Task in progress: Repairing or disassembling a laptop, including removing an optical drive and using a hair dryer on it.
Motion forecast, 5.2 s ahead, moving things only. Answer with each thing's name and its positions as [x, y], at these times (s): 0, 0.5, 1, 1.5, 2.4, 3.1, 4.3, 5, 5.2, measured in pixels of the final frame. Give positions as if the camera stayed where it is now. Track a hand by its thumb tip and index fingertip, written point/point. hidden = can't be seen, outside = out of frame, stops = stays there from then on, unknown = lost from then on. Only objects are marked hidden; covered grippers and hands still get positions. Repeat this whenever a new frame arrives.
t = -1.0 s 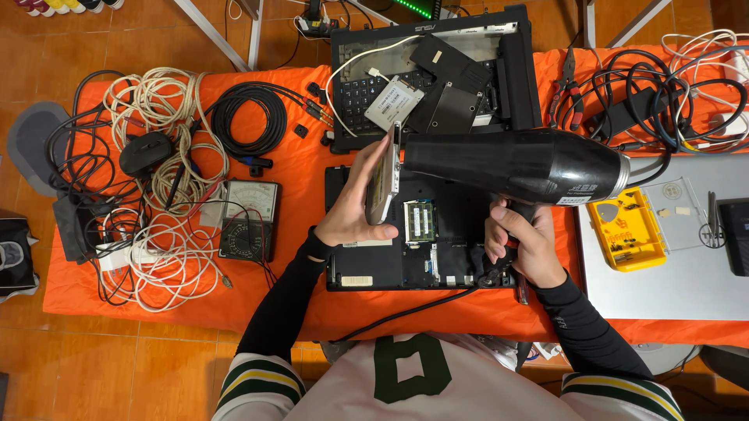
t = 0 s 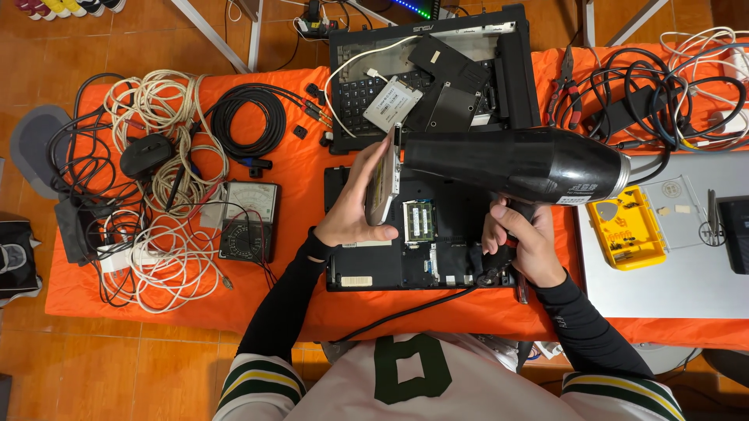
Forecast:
black hair dryer: [527, 166] [525, 168] [528, 162] [529, 163] [527, 165] [529, 166] [512, 173] [501, 174] [502, 174]
silver laptop optical drive: [384, 175] [382, 176] [382, 177] [388, 176] [379, 175] [381, 178] [355, 165] [339, 163] [336, 164]
left hand: [394, 236]/[382, 143] [393, 236]/[381, 142] [400, 237]/[383, 138] [402, 238]/[386, 139] [386, 232]/[378, 137] [387, 237]/[381, 140] [384, 229]/[330, 127] [382, 229]/[305, 128] [381, 231]/[296, 130]
right hand: [497, 208]/[498, 210] [497, 211]/[500, 209] [503, 205]/[505, 200] [507, 204]/[508, 199] [501, 209]/[501, 208] [503, 209]/[504, 207] [490, 215]/[488, 216] [481, 217]/[484, 217] [482, 218]/[485, 217]

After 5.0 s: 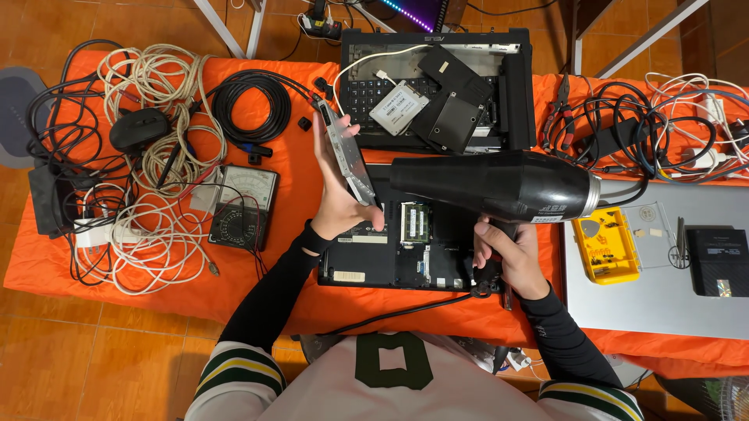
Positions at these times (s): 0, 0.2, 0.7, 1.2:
left hand: [385, 228]/[317, 120] [383, 229]/[307, 120] [384, 221]/[303, 117] [389, 225]/[332, 120]

